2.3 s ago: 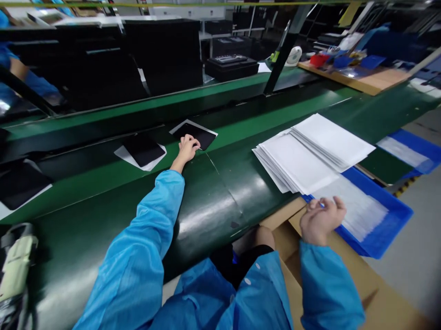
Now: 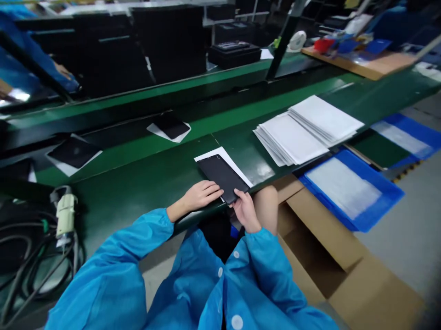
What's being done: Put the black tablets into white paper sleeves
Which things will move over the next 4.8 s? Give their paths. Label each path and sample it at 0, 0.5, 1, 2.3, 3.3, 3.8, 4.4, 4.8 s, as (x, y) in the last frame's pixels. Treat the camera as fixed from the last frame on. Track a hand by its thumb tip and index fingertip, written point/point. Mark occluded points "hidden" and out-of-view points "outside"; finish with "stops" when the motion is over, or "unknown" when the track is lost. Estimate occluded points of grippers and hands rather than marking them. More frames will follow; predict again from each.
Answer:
black tablet: (222, 178) (223, 179) (233, 196) (254, 179) (247, 182) (239, 186) hidden hidden
white paper sleeve: (226, 168) (229, 169) (236, 178) (186, 168) (187, 169) (189, 166) (212, 182) (256, 172)
left hand: (215, 194)/(220, 194) (215, 194)/(214, 190) (211, 172)/(212, 171) (214, 173)/(218, 174) (211, 173)/(208, 172) (211, 171)/(209, 170) (229, 194)/(226, 193) (208, 145)/(210, 137)
right hand: (233, 188)/(234, 188) (230, 194)/(231, 196) (243, 209)/(245, 204) (284, 193)/(271, 195) (271, 191)/(263, 195) (256, 194)/(252, 194) (231, 196)/(228, 204) (274, 184)/(272, 188)

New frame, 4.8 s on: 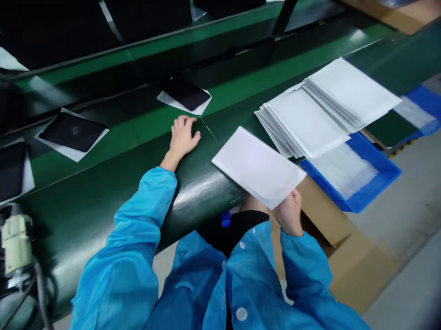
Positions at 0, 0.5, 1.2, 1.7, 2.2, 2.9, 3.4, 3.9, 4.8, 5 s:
white paper sleeve: (258, 167) (310, 120) stops
black tablet: (186, 93) (190, 90) (220, 107) (251, 138) (267, 150) (257, 193) (233, 203) (235, 202) hidden hidden
white paper sleeve: (183, 99) (187, 98) (212, 113) (227, 142) (197, 156) (193, 156) (193, 151) (200, 152) (230, 183) (247, 180)
left hand: (197, 134)/(199, 123) (192, 113)/(195, 109) (221, 124)/(224, 125) (218, 154)/(217, 160) (200, 180)/(199, 170) (213, 165)/(212, 168) (215, 159)/(213, 162) (219, 170)/(220, 173) (251, 214)/(249, 217) (230, 177)/(232, 177)

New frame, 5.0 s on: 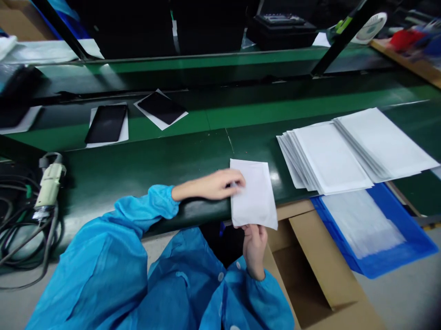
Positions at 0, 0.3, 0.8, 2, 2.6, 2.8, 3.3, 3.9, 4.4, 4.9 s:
white paper sleeve: (253, 193) (267, 192) (275, 183) (334, 156) stops
black tablet: (161, 107) (163, 105) (166, 105) (177, 108) (251, 164) (264, 174) (296, 201) (317, 213) (306, 209) (302, 208)
white paper sleeve: (161, 112) (162, 109) (165, 109) (175, 107) (240, 150) (250, 160) (250, 169) (226, 168) (224, 162) (226, 158)
left hand: (238, 186)/(239, 187) (181, 129)/(180, 123) (170, 128)/(174, 123) (173, 125)/(177, 127) (220, 181)/(228, 185) (224, 195)/(232, 197) (218, 178)/(220, 176) (198, 149)/(200, 152) (219, 183)/(217, 172) (218, 184)/(221, 181)
right hand: (250, 219)/(247, 213) (274, 217)/(274, 209) (296, 204)/(296, 208) (320, 187)/(321, 188) (245, 192)/(239, 189) (241, 192)/(238, 194) (284, 221)/(286, 217) (288, 228)/(289, 224) (283, 226)/(283, 220) (282, 223)/(282, 217)

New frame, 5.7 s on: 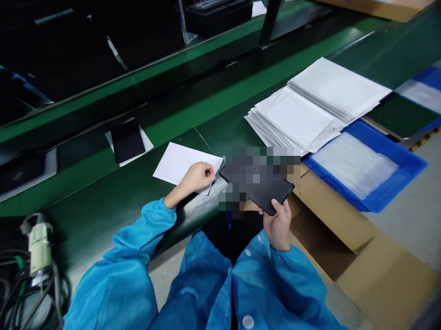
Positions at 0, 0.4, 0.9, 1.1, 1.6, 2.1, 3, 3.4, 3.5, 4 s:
black tablet: (256, 182) (255, 182) (256, 183) (255, 182) (251, 185) (235, 202) hidden hidden hidden hidden
white paper sleeve: (187, 167) (187, 167) (186, 168) (187, 168) (187, 167) (199, 169) (240, 187) (298, 145) (305, 128) (298, 121)
black tablet: (127, 140) (127, 140) (127, 140) (127, 140) (127, 140) (127, 140) (127, 140) (140, 131) (140, 129) (133, 127)
white paper sleeve: (131, 143) (131, 143) (131, 143) (131, 143) (131, 143) (131, 143) (131, 143) (144, 134) (144, 131) (136, 130)
left hand: (210, 175)/(210, 179) (213, 175)/(211, 179) (212, 177)/(213, 176) (212, 177)/(213, 177) (210, 176)/(211, 177) (216, 191)/(216, 192) (172, 157)/(174, 151) (149, 152)/(152, 146) (153, 150)/(154, 145) (162, 145)/(163, 144)
right hand: (271, 199)/(273, 194) (267, 199)/(271, 196) (268, 200)/(271, 196) (267, 199)/(270, 192) (261, 204)/(265, 194) (238, 216)/(239, 201) (260, 196)/(258, 195) (314, 162)/(317, 159) (326, 148)/(329, 151) (313, 159)/(323, 162)

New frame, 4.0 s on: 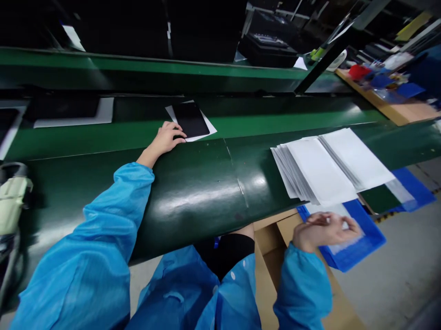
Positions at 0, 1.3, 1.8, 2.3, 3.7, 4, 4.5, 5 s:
black tablet: (190, 119) (249, 150) (262, 157) (293, 171) (290, 168) (287, 170) (274, 178) (264, 188)
white paper sleeve: (193, 123) (247, 153) (254, 158) (216, 157) (195, 148) (189, 163) (205, 170) (201, 168)
left hand: (184, 139)/(185, 139) (231, 174)/(230, 170) (213, 157)/(220, 158) (184, 174)/(190, 169) (191, 161)/(192, 156) (189, 162)/(190, 164) (202, 170)/(201, 173) (202, 174)/(203, 176)
right hand: (329, 210)/(338, 217) (237, 163)/(240, 159) (242, 166)/(244, 158) (279, 183)/(278, 173) (279, 180)/(279, 170) (279, 181)/(279, 170) (273, 185)/(272, 173) (264, 194)/(263, 183)

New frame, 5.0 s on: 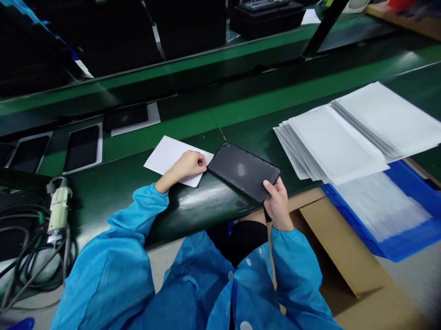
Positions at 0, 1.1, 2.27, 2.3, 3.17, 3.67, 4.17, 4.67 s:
black tablet: (244, 171) (230, 184) hidden hidden hidden hidden hidden hidden
white paper sleeve: (177, 160) (190, 156) (228, 170) (230, 170) (247, 167) (336, 142) (342, 141) (342, 141)
black tablet: (125, 116) (125, 116) (125, 116) (125, 116) (150, 111) (187, 127) (223, 175) (232, 180)
white paper sleeve: (138, 120) (138, 120) (138, 120) (138, 120) (164, 111) (205, 131) (243, 195) (248, 202)
left hand: (201, 167)/(203, 169) (209, 166)/(210, 167) (208, 160)/(210, 163) (202, 155)/(203, 156) (159, 120)/(157, 119) (189, 138)/(191, 140) (216, 185)/(219, 188) (219, 196)/(225, 199)
right hand: (264, 180)/(264, 169) (240, 192)/(242, 182) (244, 181)/(246, 176) (247, 180)/(249, 175) (269, 177)/(272, 171) (369, 162)/(369, 162) unknown

